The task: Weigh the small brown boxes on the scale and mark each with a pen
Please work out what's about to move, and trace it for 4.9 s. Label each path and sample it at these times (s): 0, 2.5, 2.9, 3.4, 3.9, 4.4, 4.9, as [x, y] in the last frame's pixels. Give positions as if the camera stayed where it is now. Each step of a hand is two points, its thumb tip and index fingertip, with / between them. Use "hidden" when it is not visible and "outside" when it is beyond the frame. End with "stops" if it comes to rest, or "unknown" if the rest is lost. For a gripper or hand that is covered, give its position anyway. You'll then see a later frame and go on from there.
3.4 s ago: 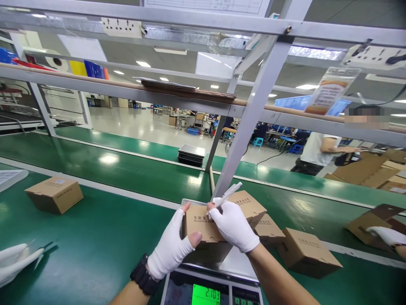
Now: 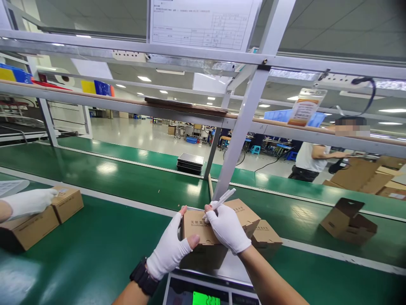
small brown box: [202, 237] hidden [13, 255] [13, 255] hidden hidden hidden
small brown box: [243, 217] [209, 231] [204, 239] [201, 239] [202, 239] [202, 237] [145, 241]
small brown box: hidden [292, 277] [247, 221] stops
white pen: [219, 202] outside [258, 228] [217, 204] [220, 203] [228, 203] [285, 262]
left hand: [198, 235]/[185, 209] [208, 242]/[194, 204] [197, 242]/[182, 209] [199, 241]/[183, 210] [199, 240]/[184, 210] [197, 241]/[182, 214] unknown
right hand: [208, 206]/[207, 215] [310, 282]/[325, 264] [231, 221]/[226, 219] [208, 206]/[206, 215] [209, 207]/[207, 215] [213, 204]/[211, 215] [269, 238]/[263, 230]

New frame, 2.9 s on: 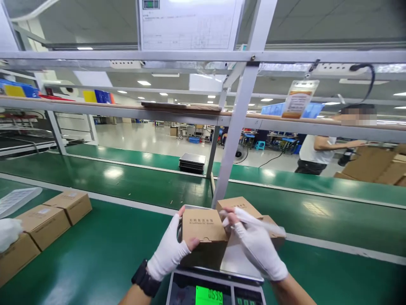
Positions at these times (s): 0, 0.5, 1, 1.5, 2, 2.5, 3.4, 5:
small brown box: [273, 229] [273, 229] [273, 229] [273, 229] [273, 229] [268, 233] hidden [239, 215]
small brown box: [204, 235] [202, 235] [202, 236] [203, 234] [149, 240] [93, 245] stops
small brown box: [239, 209] [239, 209] [239, 209] [239, 209] [239, 209] [239, 209] [205, 227] [196, 235]
white pen: [255, 222] [216, 201] [218, 200] [226, 199] [284, 254] [274, 243] hidden [217, 201]
right hand: [228, 216]/[224, 214] [207, 203]/[206, 212] [208, 204]/[207, 212] [211, 200]/[210, 211] [267, 232]/[262, 224] [264, 246]/[276, 232] unknown

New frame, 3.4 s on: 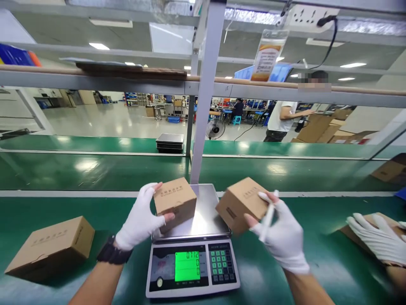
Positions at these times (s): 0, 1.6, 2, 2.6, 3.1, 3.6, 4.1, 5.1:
small brown box: hidden [208, 186] [208, 186] [208, 186] [208, 186] [203, 188] [178, 215] [164, 215]
small brown box: [175, 203] [162, 214] [158, 217] [112, 213] [81, 211] [81, 211] hidden hidden
small brown box: [373, 234] [373, 234] [373, 234] [373, 234] [255, 229] [261, 237] [218, 193] [205, 185]
white pen: hidden [189, 176] [201, 186] [216, 261] [267, 241] [275, 250] [232, 199] [190, 177]
left hand: [171, 212]/[160, 186] [165, 216]/[155, 192] [177, 229]/[158, 205] unknown

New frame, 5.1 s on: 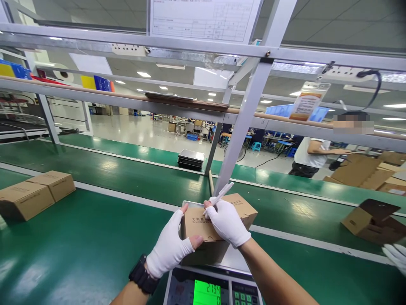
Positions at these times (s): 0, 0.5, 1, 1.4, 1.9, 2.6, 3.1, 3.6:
small brown box: [203, 234] [203, 233] [197, 230] [147, 225] [96, 208] stops
small brown box: [242, 210] [242, 210] [242, 210] [242, 210] [242, 210] [224, 230] [213, 227] [212, 227]
white pen: [219, 199] [220, 198] [229, 214] [295, 259] [280, 295] [316, 266] [225, 197] [225, 196]
left hand: [200, 236]/[186, 206] [200, 237]/[186, 206] [203, 246]/[189, 222] [155, 230]/[140, 218] [139, 203]/[130, 197] [217, 244]/[200, 200] [208, 233]/[191, 204] [207, 232]/[192, 204]
right hand: [206, 201]/[207, 212] [208, 201]/[208, 211] [208, 203]/[204, 215] [266, 229]/[261, 224] [275, 292]/[271, 286] [282, 245]/[271, 248] [212, 200]/[214, 210] [212, 200]/[213, 210]

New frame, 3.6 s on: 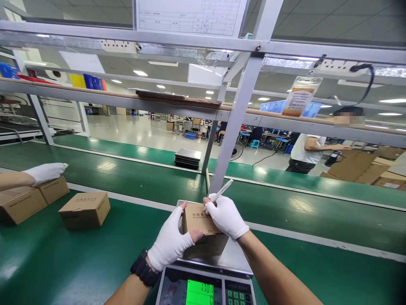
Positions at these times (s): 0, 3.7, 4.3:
small brown box: [203, 226] hidden [91, 211]
small brown box: hidden [287, 248] [212, 227]
left hand: [199, 231]/[185, 203] [156, 234]/[154, 237] [154, 233]/[152, 237]
right hand: [206, 199]/[206, 208] [295, 245]/[309, 242] [259, 243]/[258, 238]

